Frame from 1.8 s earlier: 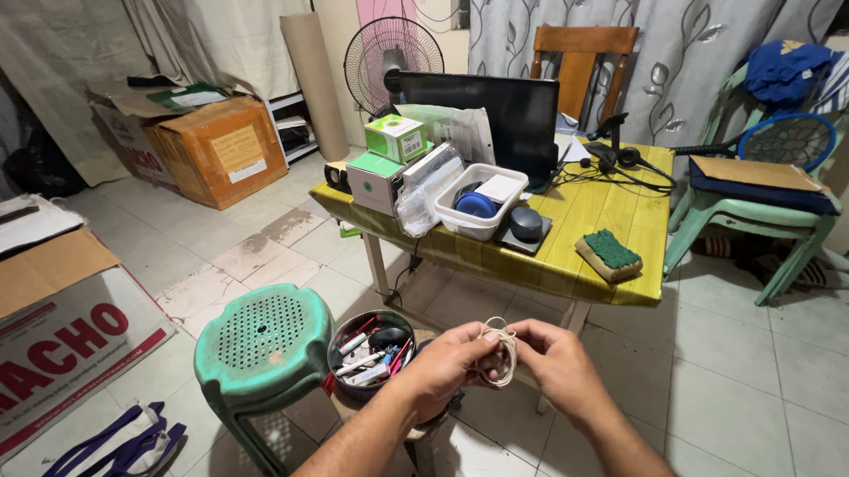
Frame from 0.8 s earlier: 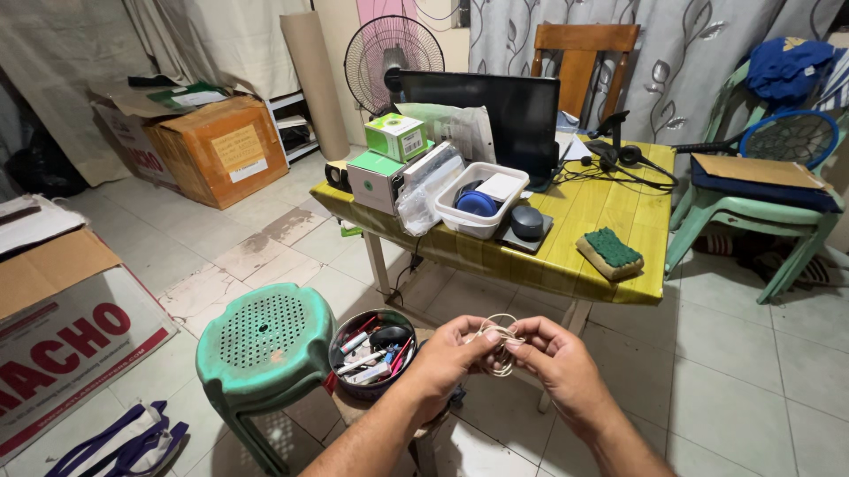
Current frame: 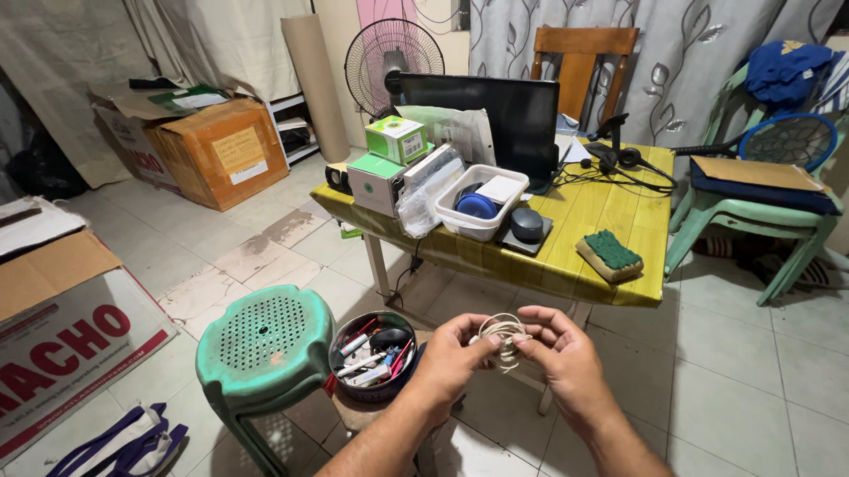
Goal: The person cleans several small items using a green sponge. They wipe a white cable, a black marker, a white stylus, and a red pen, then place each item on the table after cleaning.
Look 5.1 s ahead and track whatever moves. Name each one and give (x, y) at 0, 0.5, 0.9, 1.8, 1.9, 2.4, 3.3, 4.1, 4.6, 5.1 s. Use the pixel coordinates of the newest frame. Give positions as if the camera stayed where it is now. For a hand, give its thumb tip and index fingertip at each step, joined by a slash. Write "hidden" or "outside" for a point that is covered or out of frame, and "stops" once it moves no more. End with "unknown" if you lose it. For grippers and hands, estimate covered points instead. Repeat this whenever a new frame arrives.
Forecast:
white earphone cable: (503, 341) (506, 339) (501, 345) (496, 347) (494, 343) (490, 339) (501, 349) (509, 296) (504, 287) (504, 297)
left hand: (497, 337)/(498, 327) (500, 348)/(495, 325) (493, 345)/(490, 329) (489, 343)/(490, 337) (487, 340)/(489, 335) (483, 339)/(484, 333) (497, 338)/(500, 334) (502, 285)/(502, 295) (491, 281)/(486, 265) (498, 288)/(499, 276)
right hand: (519, 340)/(518, 314) (526, 334)/(527, 315) (518, 339)/(515, 323) (516, 348)/(505, 337) (508, 355)/(502, 337) (518, 353)/(503, 347) (506, 348)/(499, 334) (519, 291)/(509, 287) (522, 284)/(516, 274) (517, 292)/(510, 281)

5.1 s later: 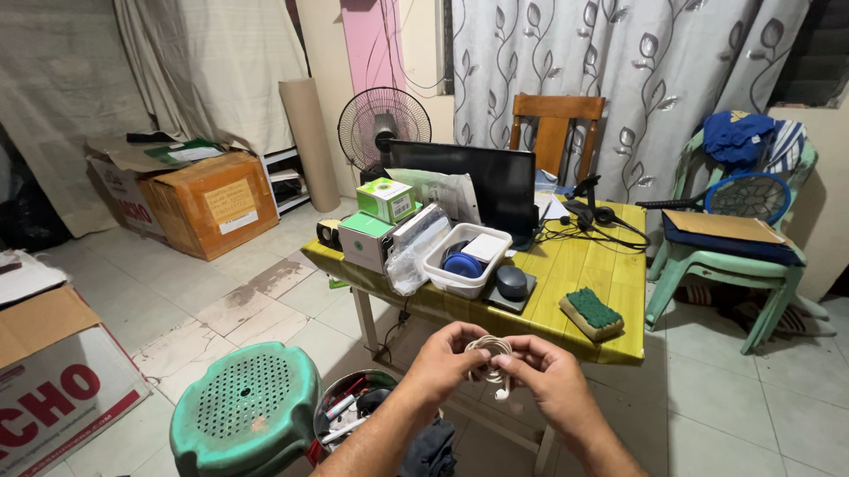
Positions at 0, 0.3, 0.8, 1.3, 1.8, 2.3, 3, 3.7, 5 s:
white earphone cable: (491, 360) (491, 366) (496, 368) (491, 351) (498, 254) (478, 248) stops
left hand: (485, 352)/(486, 340) (489, 354)/(493, 346) (486, 344)/(492, 337) (474, 334)/(477, 328) (461, 277)/(454, 267) (423, 297)/(420, 288) (409, 317)/(409, 310) (373, 336)/(380, 332) (322, 406)/(326, 394)
right hand: (503, 357)/(496, 345) (504, 362)/(494, 350) (506, 367)/(497, 347) (507, 342)/(500, 330) (506, 248)/(505, 240) (486, 239)/(487, 230) (500, 235)/(501, 230) (462, 311)/(463, 305) (344, 429)/(339, 415)

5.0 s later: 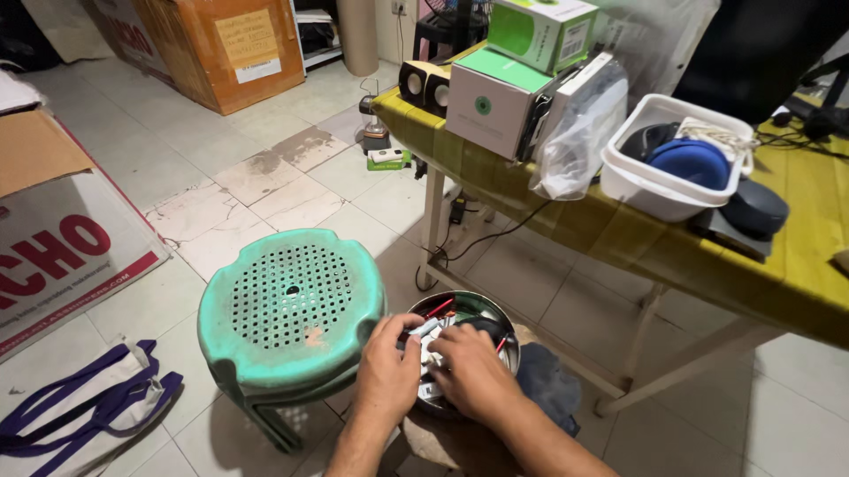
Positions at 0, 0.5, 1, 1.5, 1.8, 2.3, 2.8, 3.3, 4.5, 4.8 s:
green and yellow sponge: (842, 262) (842, 262) (842, 262) (842, 262) (842, 262) (842, 262) (842, 262) (829, 277) (570, 345) (606, 357)
black marker: hidden hidden (477, 336) (492, 324) (495, 338) (484, 331) (540, 298) (592, 259) (532, 372) (543, 361)
white stylus: hidden hidden (459, 348) (458, 358) (466, 378) stops
left hand: (415, 339)/(417, 323) (407, 326)/(407, 316) (439, 352)/(429, 328) (432, 356)/(415, 330) (458, 370)/(436, 323) (466, 359)/(463, 348) (524, 332)/(524, 324) (560, 283)/(564, 292) (531, 382)/(532, 359) (526, 382)/(529, 358)
right hand: (437, 369)/(430, 351) (439, 349)/(439, 330) (498, 330)/(495, 327) (524, 326)/(524, 322) (528, 337)/(526, 327) (595, 333)/(600, 313) (749, 283)/(759, 259) (805, 283)/outside (565, 373)/(565, 336) (593, 358)/(611, 330)

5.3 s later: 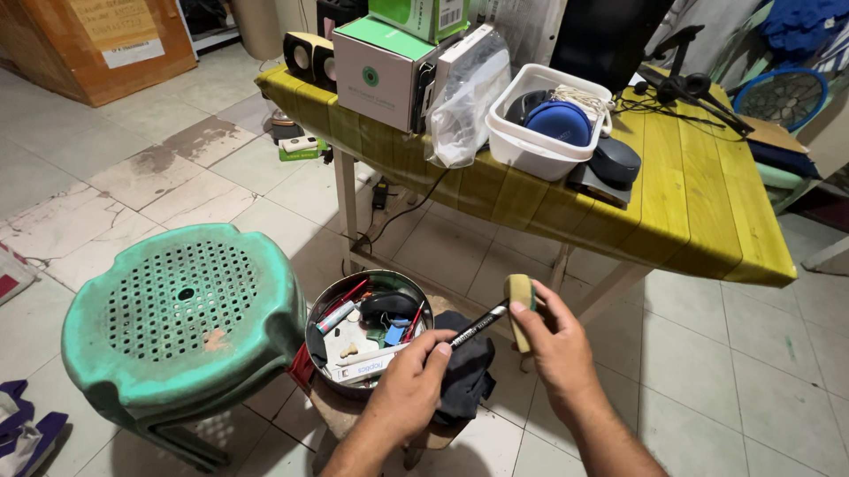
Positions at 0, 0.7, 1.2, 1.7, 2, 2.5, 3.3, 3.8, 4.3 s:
green and yellow sponge: (521, 311) (497, 309) (488, 307) (457, 331) (497, 300) (470, 336) (493, 302) (522, 297) (532, 298)
black marker: (478, 326) (461, 332) (448, 332) (470, 307) (459, 325) (461, 295) (455, 334) (464, 318) (465, 319)
left hand: (446, 349)/(456, 341) (445, 338)/(462, 329) (430, 325)/(447, 343) (421, 329)/(439, 342) (437, 334)/(458, 343) (432, 336)/(452, 319) (441, 345)/(457, 327) (452, 344)/(456, 324) (452, 345)/(457, 332)
right hand: (517, 304)/(525, 283) (492, 336)/(486, 296) (484, 342)/(477, 301) (458, 371)/(445, 329) (493, 332)/(486, 291) (468, 370)/(466, 329) (490, 328)/(492, 294) (540, 315)/(533, 280) (526, 313)/(528, 276)

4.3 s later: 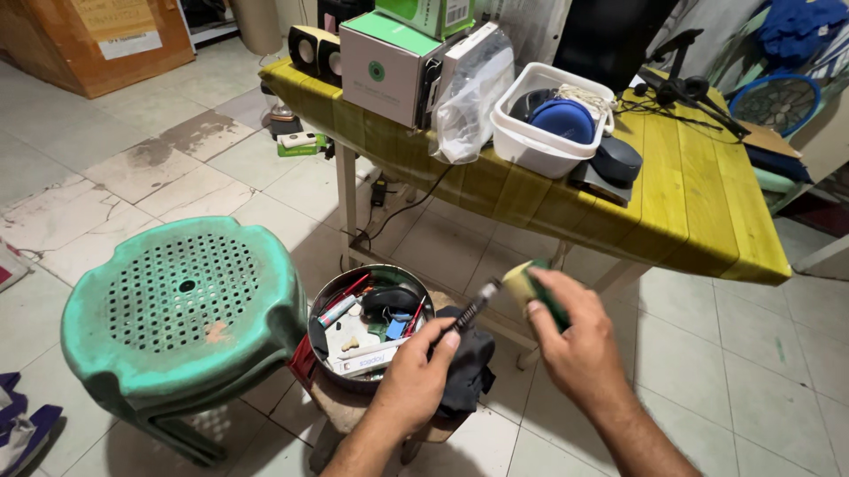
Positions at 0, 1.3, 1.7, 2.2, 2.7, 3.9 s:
green and yellow sponge: (535, 293) (517, 320) (479, 340) (482, 337) (482, 304) (497, 306)
black marker: (468, 313) (473, 324) (440, 310) (453, 309) (445, 328) (453, 315)
left hand: (456, 338)/(460, 326) (452, 339)/(460, 321) (445, 332)/(454, 323) (438, 323)/(454, 310) (437, 319)/(457, 307) (443, 328)/(453, 321)
right hand: (530, 306)/(532, 270) (521, 313)/(513, 292) (473, 357)/(482, 321) (479, 358)/(476, 319) (486, 339)/(472, 295) (493, 334)/(490, 290)

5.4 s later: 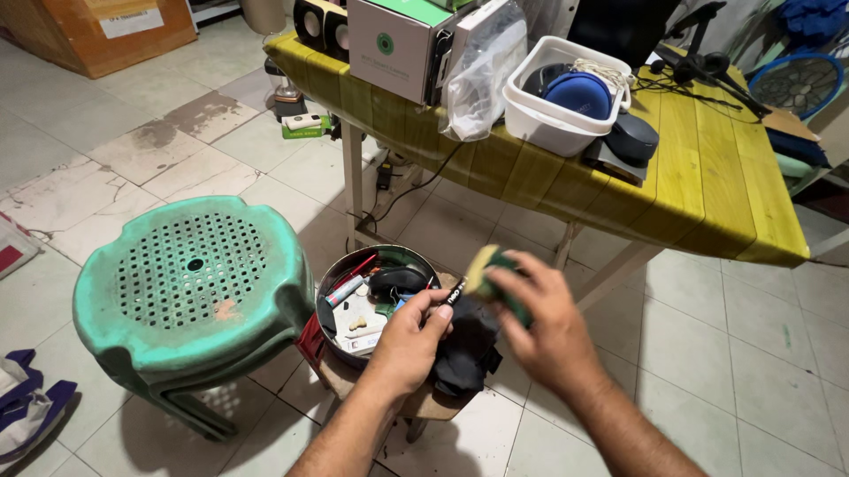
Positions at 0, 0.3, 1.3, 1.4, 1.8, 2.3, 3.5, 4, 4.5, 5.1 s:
green and yellow sponge: (495, 281) (507, 282) (468, 321) (469, 321) (471, 320) (474, 320) (474, 320) (474, 320) (464, 322) (471, 322)
black marker: (451, 297) (460, 296) (419, 261) (410, 259) (414, 265) (495, 242) (656, 156) (661, 172) stops
white stylus: (366, 331) (366, 331) (366, 331) (366, 331) (366, 331) (366, 331) (366, 331) (366, 331) (408, 321) (411, 295)
left hand: (452, 308)/(458, 295) (448, 313)/(454, 295) (411, 288)/(417, 271) (409, 288)/(413, 269) (426, 295)/(427, 277) (450, 303)/(456, 289) (447, 271)/(441, 236) (385, 272)/(381, 259) (395, 335)/(388, 321) (401, 308)/(397, 298)
right hand: (499, 310)/(495, 269) (517, 288)/(520, 259) (474, 316)/(483, 299) (476, 315)/(486, 295) (430, 322)/(438, 300) (483, 295)/(486, 288) (652, 176)/(658, 187) (649, 207)/(656, 203) (467, 325)/(465, 314) (455, 331)/(488, 299)

